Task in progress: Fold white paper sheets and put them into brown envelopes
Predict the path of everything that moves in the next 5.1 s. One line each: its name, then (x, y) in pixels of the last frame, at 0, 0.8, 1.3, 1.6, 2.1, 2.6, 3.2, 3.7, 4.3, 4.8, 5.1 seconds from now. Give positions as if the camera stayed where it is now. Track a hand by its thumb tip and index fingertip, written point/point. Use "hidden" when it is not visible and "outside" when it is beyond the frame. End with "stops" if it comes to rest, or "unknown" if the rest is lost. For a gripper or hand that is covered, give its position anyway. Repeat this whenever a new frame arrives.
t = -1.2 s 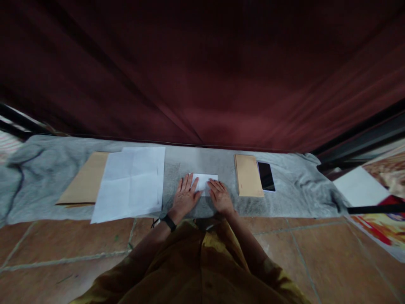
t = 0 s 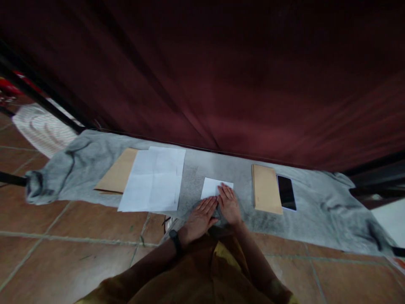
folded white paper sheet: (217, 191) (218, 191) (217, 191) (218, 192) (218, 191) (219, 192) (219, 191) (218, 192) (220, 189) (226, 186) (224, 192)
left hand: (218, 220)/(218, 203) (208, 216)/(206, 200) (206, 213)/(204, 199) (213, 210)/(213, 196) (216, 214)/(214, 196) (216, 214)/(215, 196) (212, 204)/(211, 193) (208, 190)/(203, 181) (209, 186)/(208, 182) (215, 192)/(214, 191) (212, 193)/(211, 194)
right hand: (220, 197)/(218, 187) (216, 198)/(218, 186) (214, 199)/(218, 186) (216, 198)/(218, 186) (223, 199)/(229, 187) (220, 202)/(222, 190) (222, 204)/(228, 191) (222, 204)/(228, 191) (227, 200)/(224, 187) (231, 193)/(222, 190) (234, 196)/(235, 194)

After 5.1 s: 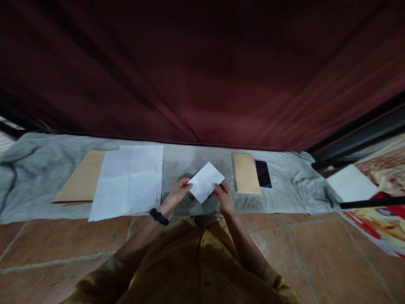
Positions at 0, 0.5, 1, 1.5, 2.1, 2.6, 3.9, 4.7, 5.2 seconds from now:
left hand: (194, 185)/(193, 187) (190, 181)/(191, 179) (205, 201)/(207, 188) (207, 208)/(208, 191) (207, 210)/(205, 192) (204, 212)/(202, 191) (197, 193)/(192, 178) (196, 192)/(193, 178) (197, 195)/(195, 181)
right hand: (216, 184)/(216, 182) (213, 189)/(215, 194) (213, 190)/(213, 196) (217, 191)/(215, 198) (203, 188)/(202, 179) (204, 188)/(205, 177) (210, 188)/(216, 177) (205, 188)/(209, 177) (219, 184)/(219, 177)

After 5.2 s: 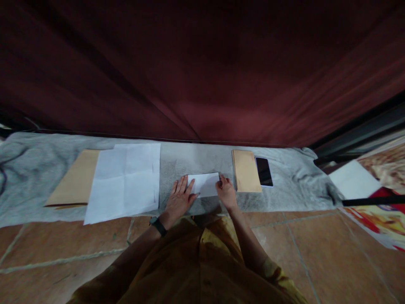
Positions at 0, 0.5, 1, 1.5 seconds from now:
left hand: (196, 195)/(194, 181) (196, 194)/(195, 181) (202, 199)/(203, 187) (200, 193)/(201, 181)
right hand: (219, 183)/(219, 176) (219, 184)/(218, 176) (205, 189)/(205, 179) (205, 190)/(206, 179)

